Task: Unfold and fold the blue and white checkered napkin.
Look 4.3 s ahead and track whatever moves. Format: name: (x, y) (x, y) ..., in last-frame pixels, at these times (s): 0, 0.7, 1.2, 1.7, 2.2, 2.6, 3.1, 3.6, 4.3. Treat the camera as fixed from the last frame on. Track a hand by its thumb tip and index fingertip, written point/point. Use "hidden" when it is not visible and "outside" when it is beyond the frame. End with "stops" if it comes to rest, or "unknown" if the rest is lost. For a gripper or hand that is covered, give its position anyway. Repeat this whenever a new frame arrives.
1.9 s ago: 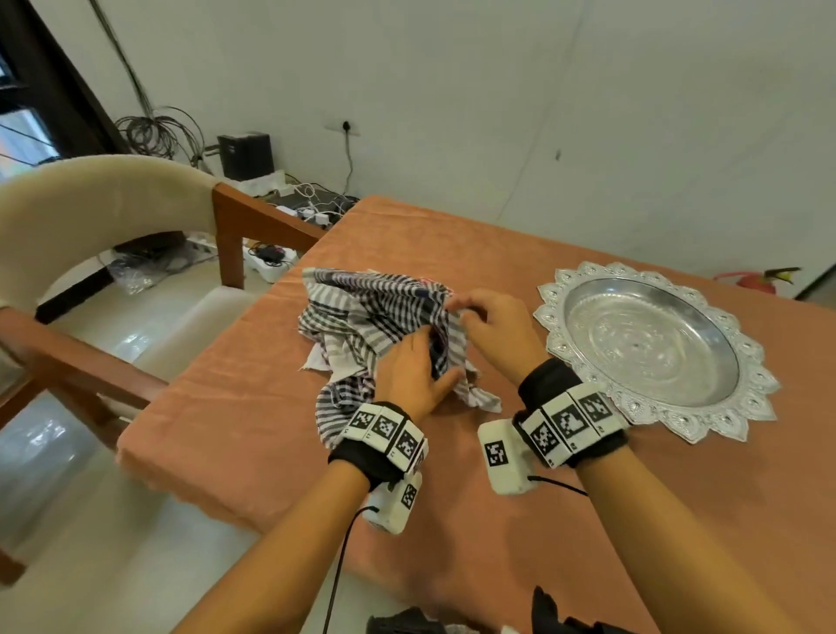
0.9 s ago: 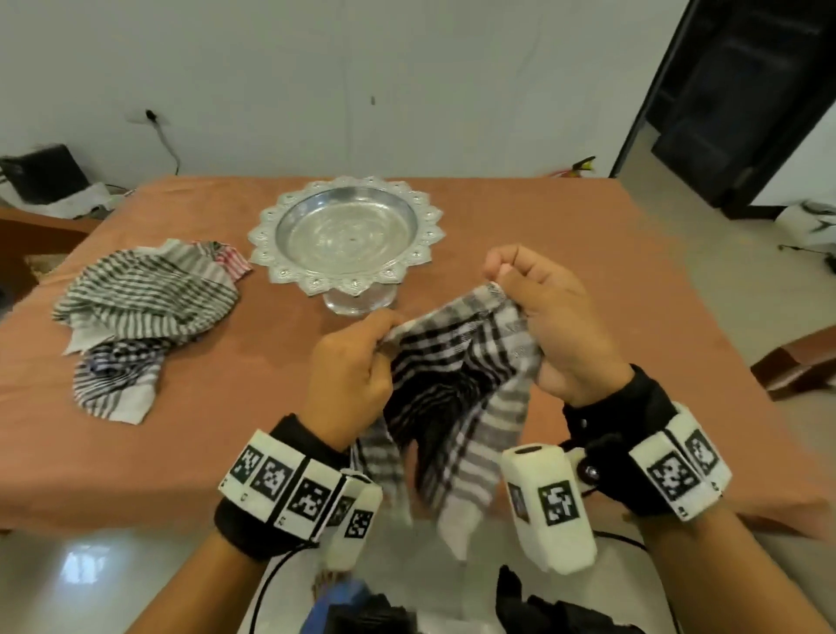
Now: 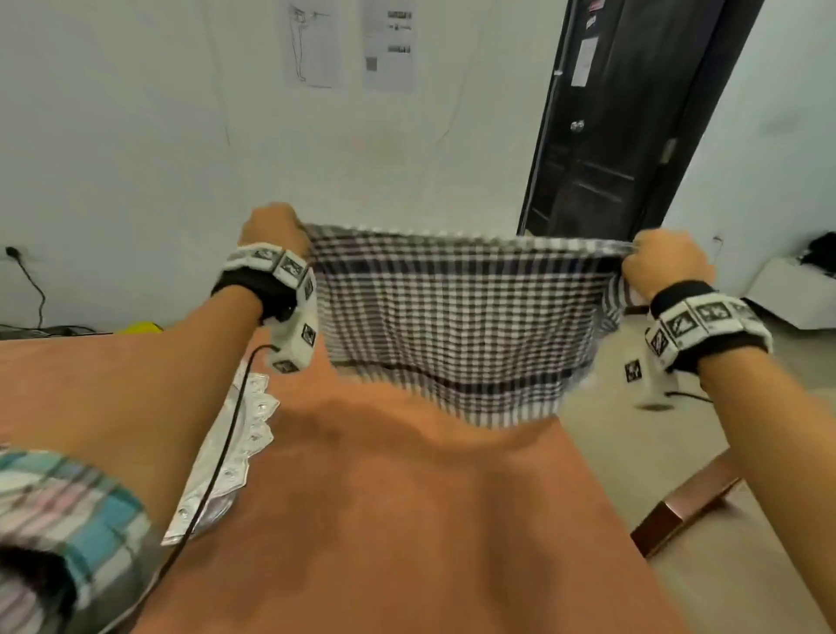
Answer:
blue and white checkered napkin: (464, 316) (478, 473) (463, 552) (453, 556) stops
left hand: (290, 230)/(289, 242) (306, 562)/(310, 538) outside (427, 627)/(416, 583) (346, 613)/(321, 567) (352, 547)/(337, 512) (349, 494)/(330, 455) (360, 473)/(339, 452) (315, 514)/(293, 483)
right hand: (640, 258)/(637, 267) (649, 515)/(646, 506) outside outside/(475, 600) (578, 606)/(592, 560) (557, 557)/(566, 524) (514, 492)/(525, 465) (504, 461)/(512, 437) (527, 493)/(550, 471)

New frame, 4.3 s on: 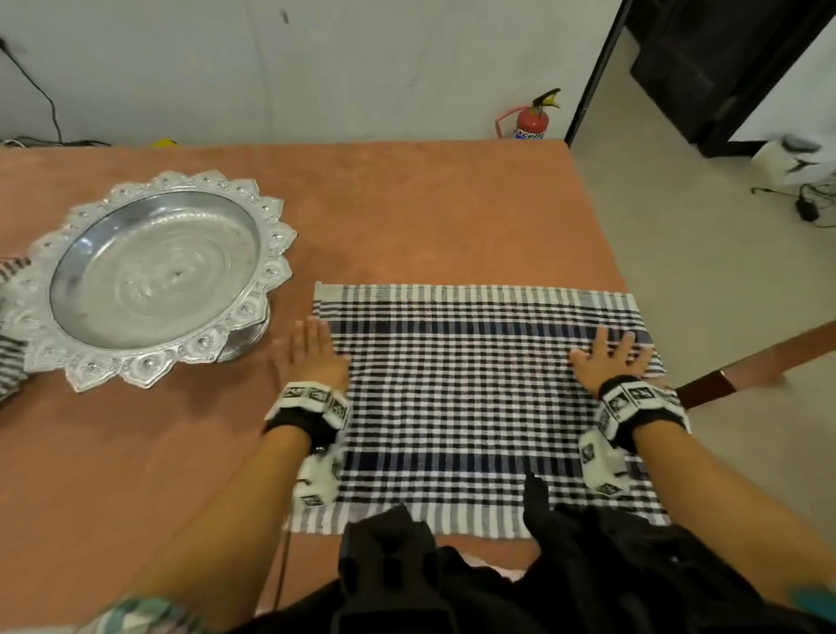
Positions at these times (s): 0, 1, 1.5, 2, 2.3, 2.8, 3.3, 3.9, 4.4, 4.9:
blue and white checkered napkin: (481, 396) (481, 396) (486, 409) (480, 447) (485, 451) (484, 401) (476, 373) stops
left hand: (344, 350)/(321, 319) (334, 435)/(312, 399) (290, 517)/(286, 516) (237, 560)/(217, 554) (216, 515)/(227, 497) (256, 368)/(261, 372) (277, 314)/(270, 323) (301, 332)/(281, 325) (278, 402)/(263, 396) (270, 405)/(266, 399)
right hand: (569, 350)/(599, 330) (593, 484)/(618, 448) (683, 528)/(716, 520) (667, 569)/(662, 523) (725, 558)/(712, 556) (703, 397)/(701, 409) (646, 326)/(643, 332) (633, 343)/(652, 338) (662, 417)/(666, 409) (679, 425)/(678, 425)

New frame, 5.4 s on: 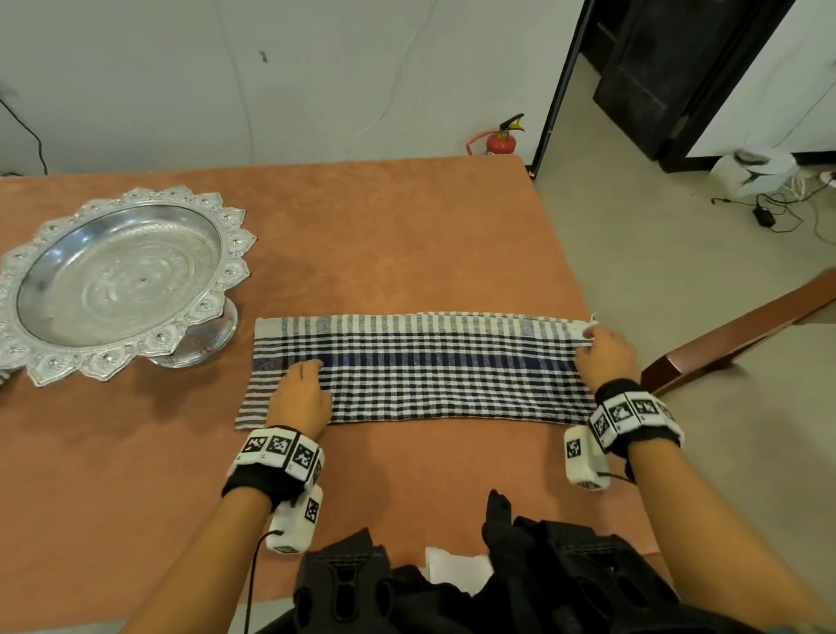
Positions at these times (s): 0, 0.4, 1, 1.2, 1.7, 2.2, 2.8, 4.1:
blue and white checkered napkin: (425, 367) (426, 369) (450, 374) (453, 372) (436, 368) (436, 368) (436, 368) (427, 344)
left hand: (321, 388)/(314, 361) (396, 339)/(411, 323) (454, 314)/(458, 312) (454, 307)/(457, 306) (406, 370)/(393, 339) (297, 398)/(274, 367) (302, 357)/(285, 334) (595, 345)/(597, 344)
right hand: (589, 350)/(588, 336) (557, 323)/(557, 322) (565, 314)/(561, 316) (564, 312)/(563, 315) (411, 379)/(415, 344) (540, 377)/(566, 347) (543, 357)/(566, 334) (613, 410)/(623, 395)

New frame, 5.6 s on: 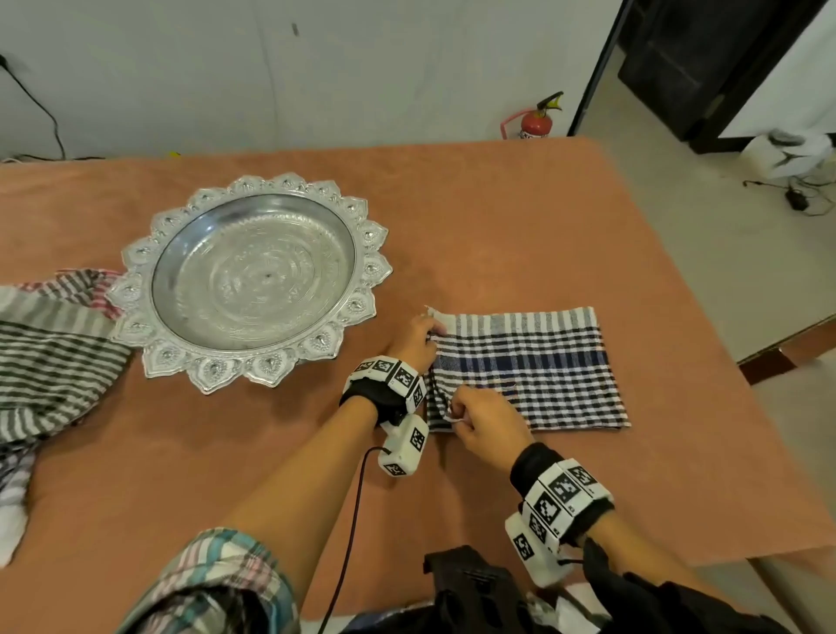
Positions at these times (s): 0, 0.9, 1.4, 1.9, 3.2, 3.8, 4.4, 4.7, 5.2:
blue and white checkered napkin: (522, 369) (521, 364) (521, 364) (528, 369) (528, 388) (524, 380) stops
left hand: (422, 348)/(441, 341) (462, 380)/(463, 342) (491, 370)/(478, 332) (470, 425)/(469, 377) (431, 369)/(428, 370) (461, 368)/(462, 330) (481, 389)/(474, 350) (513, 401)/(511, 362) (508, 400)/(508, 363)
right hand: (458, 417)/(457, 413) (481, 399)/(488, 362) (515, 359)/(515, 325) (596, 398)/(604, 364) (599, 358)/(603, 364) (571, 345)/(565, 322) (581, 373)/(585, 340) (550, 377)/(556, 342) (562, 363)/(569, 357)

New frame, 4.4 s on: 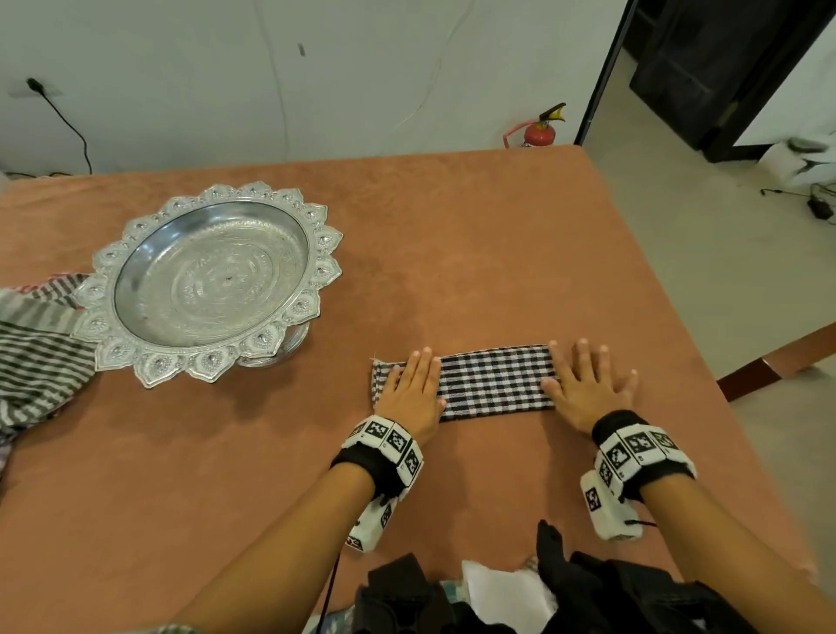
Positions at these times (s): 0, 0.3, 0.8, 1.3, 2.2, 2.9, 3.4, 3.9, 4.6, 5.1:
blue and white checkered napkin: (470, 382) (470, 382) (475, 379) (402, 387) (404, 393) (425, 386) (422, 389) (349, 429) outside outside
left hand: (440, 392)/(436, 353) (473, 405)/(474, 366) (467, 404)/(471, 367) (360, 390)/(373, 366) (383, 389)/(381, 353) (402, 385)/(400, 345) (395, 392)/(365, 347) (327, 444)/(322, 437) outside outside
right hand: (545, 378)/(552, 345) (513, 382)/(522, 347) (524, 368)/(531, 362) (401, 381)/(402, 349) (433, 381)/(416, 359) (439, 371)/(459, 332) (434, 396)/(455, 377) (360, 433)/(351, 400) outside outside

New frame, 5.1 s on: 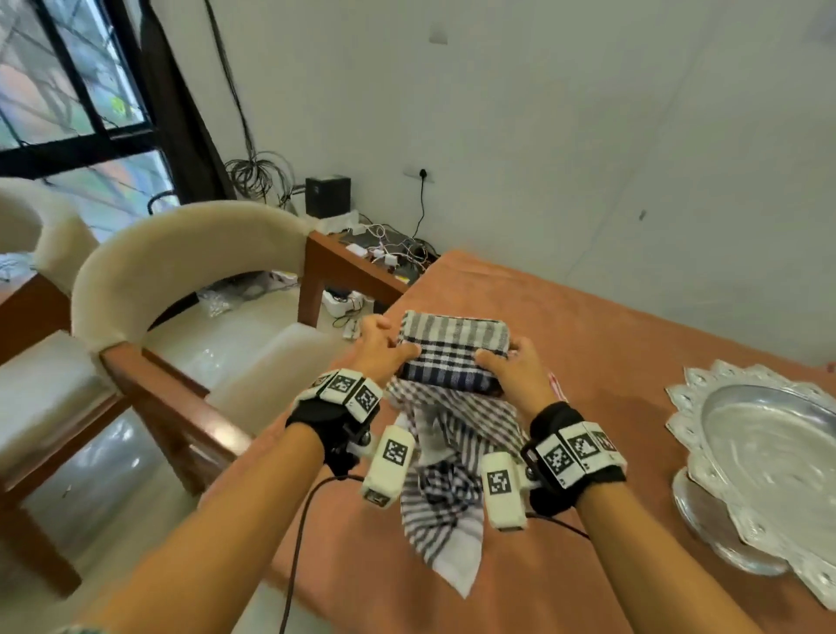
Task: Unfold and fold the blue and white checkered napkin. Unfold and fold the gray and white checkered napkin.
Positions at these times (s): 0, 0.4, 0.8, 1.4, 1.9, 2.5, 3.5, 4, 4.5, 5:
blue and white checkered napkin: (451, 352) (471, 263) (481, 258) (482, 268) (482, 268) (482, 268) (482, 268) (482, 268) hidden hidden
gray and white checkered napkin: (470, 418) (470, 418) (470, 418) (470, 418) (470, 418) (476, 395) (567, 566) outside outside outside
left hand: (418, 348)/(391, 324) (449, 256)/(439, 248) (461, 251)/(457, 245) (466, 260)/(473, 256) (459, 279)/(468, 275) (431, 394)/(446, 381) (563, 539)/(560, 533) outside outside outside
right hand: (474, 352)/(491, 344) (489, 272)/(509, 260) (497, 271)/(499, 261) (494, 274)/(496, 274) (494, 279)/(494, 290) (489, 398)/(508, 383) (600, 548)/(617, 540) outside outside unknown

